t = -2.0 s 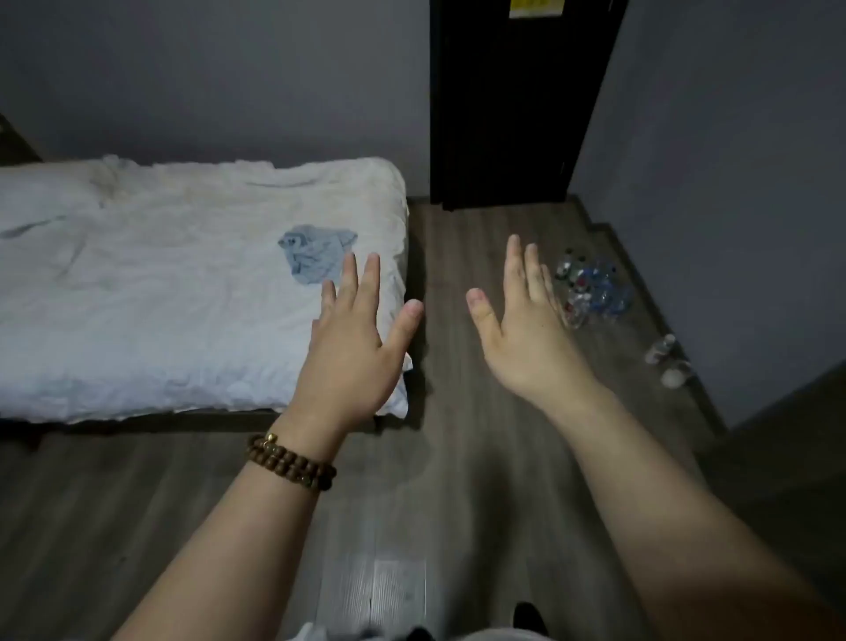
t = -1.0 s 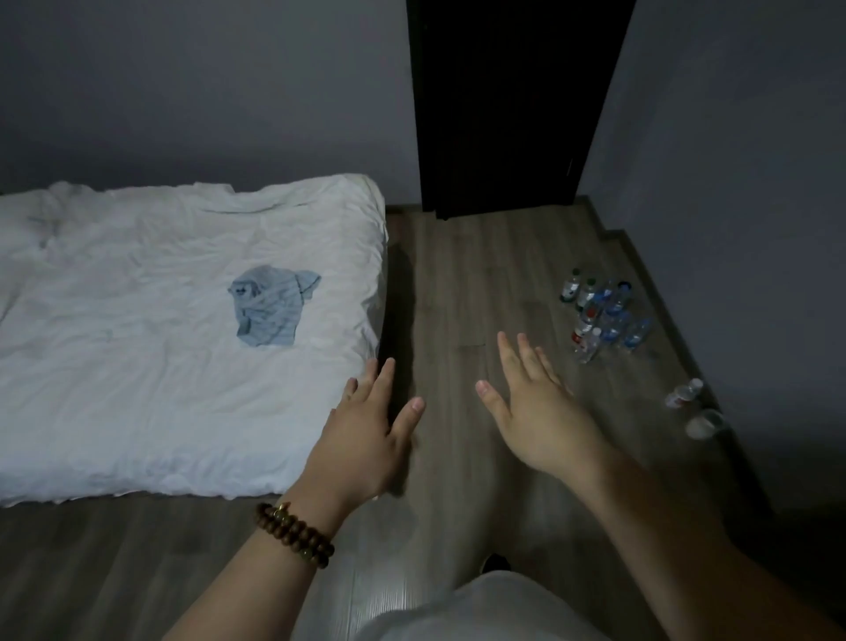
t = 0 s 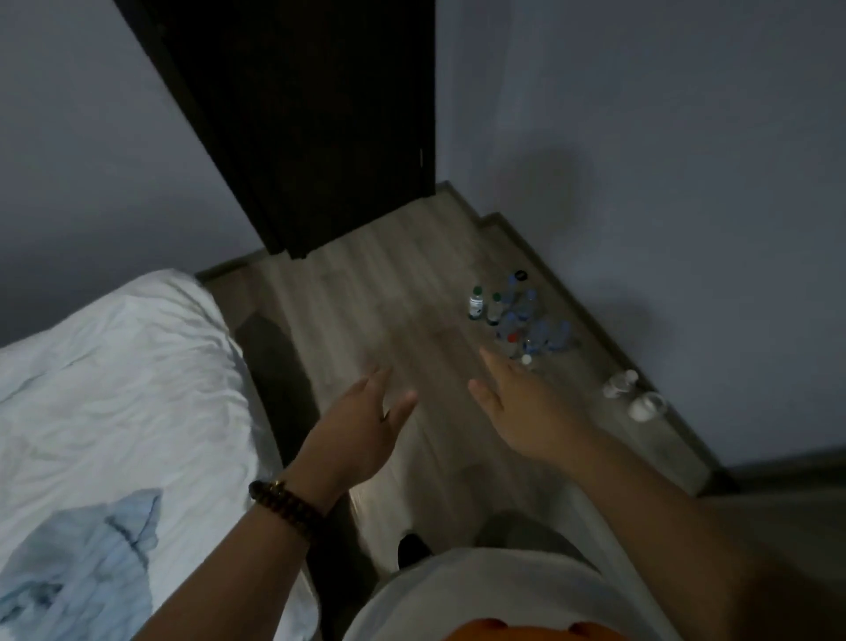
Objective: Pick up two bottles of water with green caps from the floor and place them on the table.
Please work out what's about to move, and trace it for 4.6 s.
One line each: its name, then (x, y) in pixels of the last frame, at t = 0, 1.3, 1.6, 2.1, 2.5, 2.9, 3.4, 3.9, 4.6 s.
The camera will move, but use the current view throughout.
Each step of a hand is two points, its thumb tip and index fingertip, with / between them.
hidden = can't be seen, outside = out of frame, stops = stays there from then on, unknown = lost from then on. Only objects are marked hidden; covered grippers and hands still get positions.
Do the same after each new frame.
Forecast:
left hand: (415, 393)/(387, 359) (495, 146)/(493, 152) (489, 132)/(492, 141) (483, 178)/(484, 186) (478, 238)/(479, 241) (475, 273)/(478, 270) (473, 293)/(479, 287) (477, 297)/(485, 295) (472, 285)/(477, 287)
right hand: (471, 380)/(483, 345) (542, 183)/(548, 184) (525, 162)/(537, 173) (498, 207)/(504, 218) (497, 264)/(503, 271) (491, 294)/(507, 297) (489, 298)/(508, 294) (490, 299)/(502, 298) (493, 298)/(499, 300)

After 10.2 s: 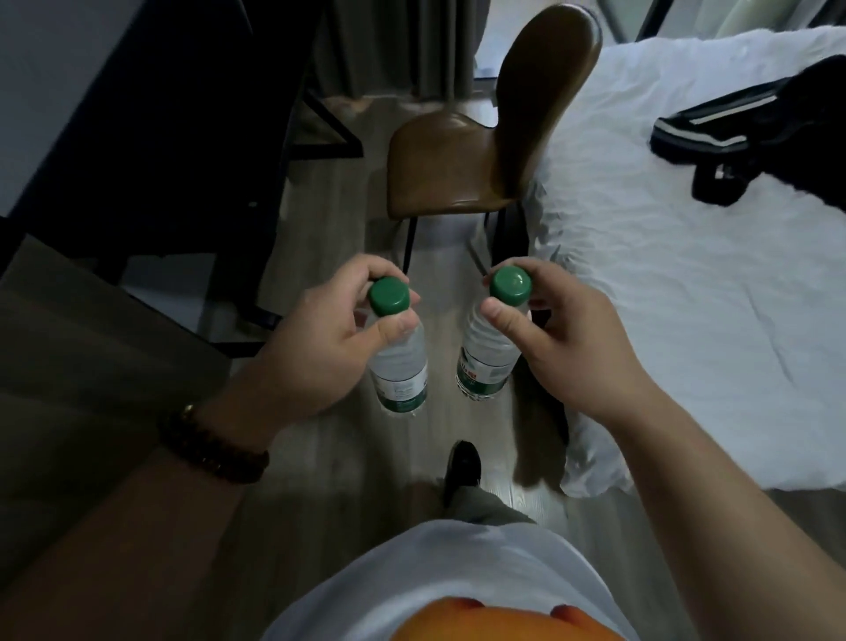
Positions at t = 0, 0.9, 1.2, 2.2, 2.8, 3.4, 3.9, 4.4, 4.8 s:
green-capped water bottle: (397, 350) (304, 37) outside outside outside outside outside outside outside
green-capped water bottle: (493, 337) (363, 23) outside outside outside outside outside outside outside
left hand: (409, 315)/(405, 288) (314, 33)/(309, 7) outside outside outside outside outside outside outside
right hand: (487, 300)/(490, 282) (363, 20)/(369, 13) outside outside outside outside outside outside outside

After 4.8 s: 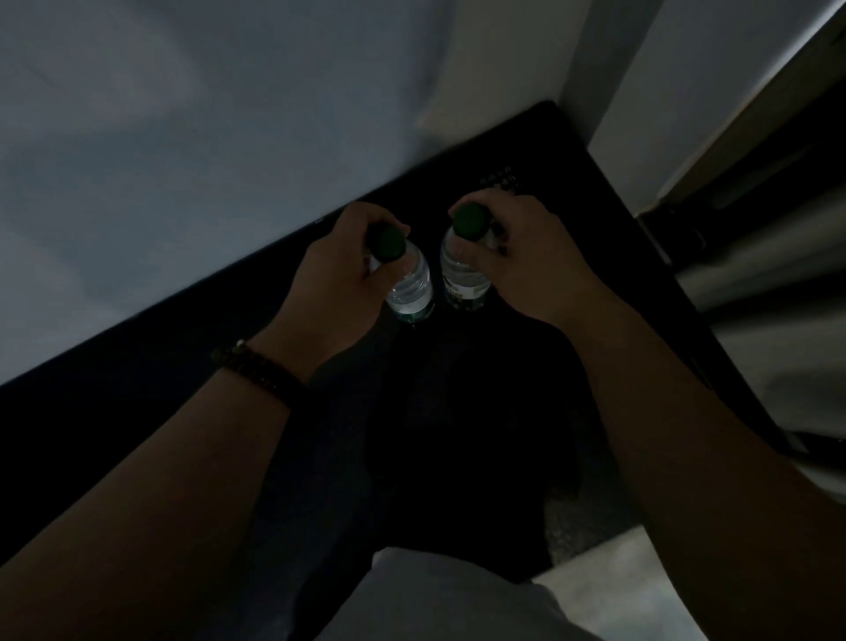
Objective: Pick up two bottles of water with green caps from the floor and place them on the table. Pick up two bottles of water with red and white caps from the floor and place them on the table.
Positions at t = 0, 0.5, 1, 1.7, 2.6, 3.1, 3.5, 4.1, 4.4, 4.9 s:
green-capped water bottle: (404, 278) (404, 283) (389, 291) (363, 318) hidden hidden hidden hidden hidden hidden
green-capped water bottle: (467, 260) (463, 264) (459, 277) (435, 303) hidden hidden hidden hidden hidden hidden
left hand: (405, 259)/(395, 227) (403, 272)/(399, 240) (393, 269)/(374, 235) (314, 425)/(281, 371) outside outside outside outside outside outside
right hand: (455, 243)/(460, 216) (451, 260)/(456, 233) (444, 267)/(456, 220) (374, 388)/(391, 389) outside outside outside outside outside outside

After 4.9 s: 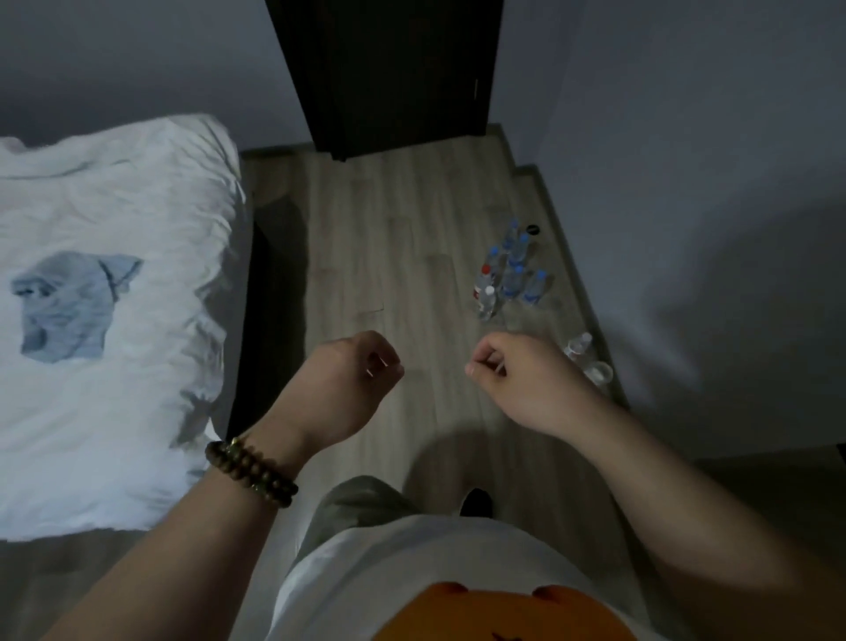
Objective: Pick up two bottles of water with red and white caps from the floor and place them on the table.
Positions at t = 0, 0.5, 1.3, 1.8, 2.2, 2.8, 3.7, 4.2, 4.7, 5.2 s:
red-capped water bottle: (482, 286) (482, 286) (482, 286) (482, 286) hidden hidden (484, 286) (486, 277) (508, 220) (528, 161)
white-capped water bottle: (488, 303) (488, 303) (488, 303) (488, 303) (488, 303) (488, 303) (486, 300) (481, 294) (509, 243) (515, 211)
left hand: (399, 365)/(396, 359) (374, 197)/(375, 197) (493, 87)/(493, 82) (542, 100)/(542, 96) (547, 124)/(542, 123) (491, 240)/(497, 242) (482, 278)/(493, 279) (485, 266)/(498, 270) (512, 202)/(525, 207) (532, 145)/(537, 136)
right hand: (467, 365)/(473, 368) (437, 217)/(439, 223) (542, 112)/(538, 115) (575, 132)/(572, 143) (551, 148)/(550, 160) (483, 266)/(497, 277) (482, 292)/(492, 298) (483, 286)/(484, 291) (515, 223)/(512, 231) (521, 181)/(526, 201)

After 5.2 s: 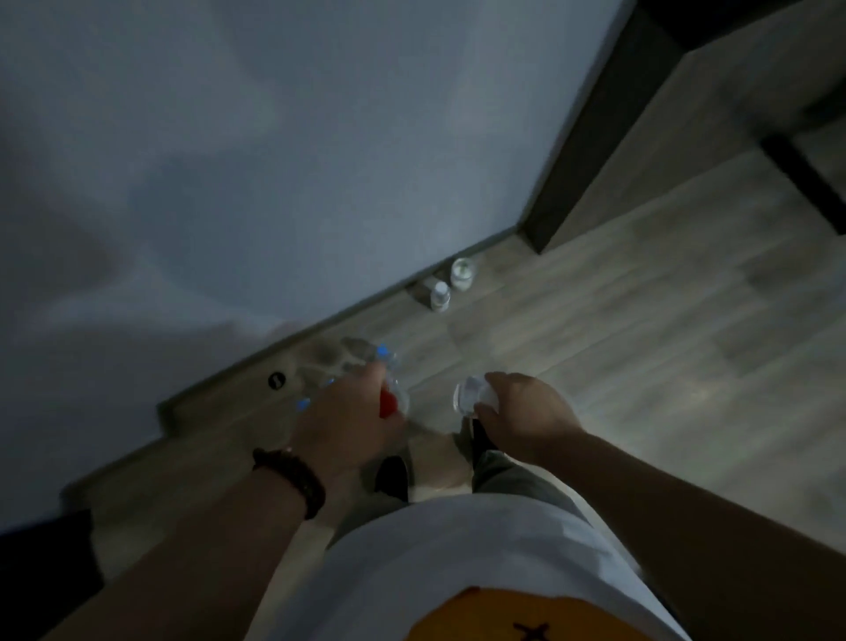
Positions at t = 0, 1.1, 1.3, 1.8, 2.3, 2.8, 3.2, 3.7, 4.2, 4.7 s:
red-capped water bottle: (393, 400) outside outside outside outside outside outside outside outside outside
white-capped water bottle: (473, 397) outside outside outside outside outside outside outside outside outside
left hand: (403, 400)/(382, 396) outside outside outside outside outside outside outside outside outside
right hand: (482, 398)/(487, 381) outside outside outside outside outside outside outside outside outside

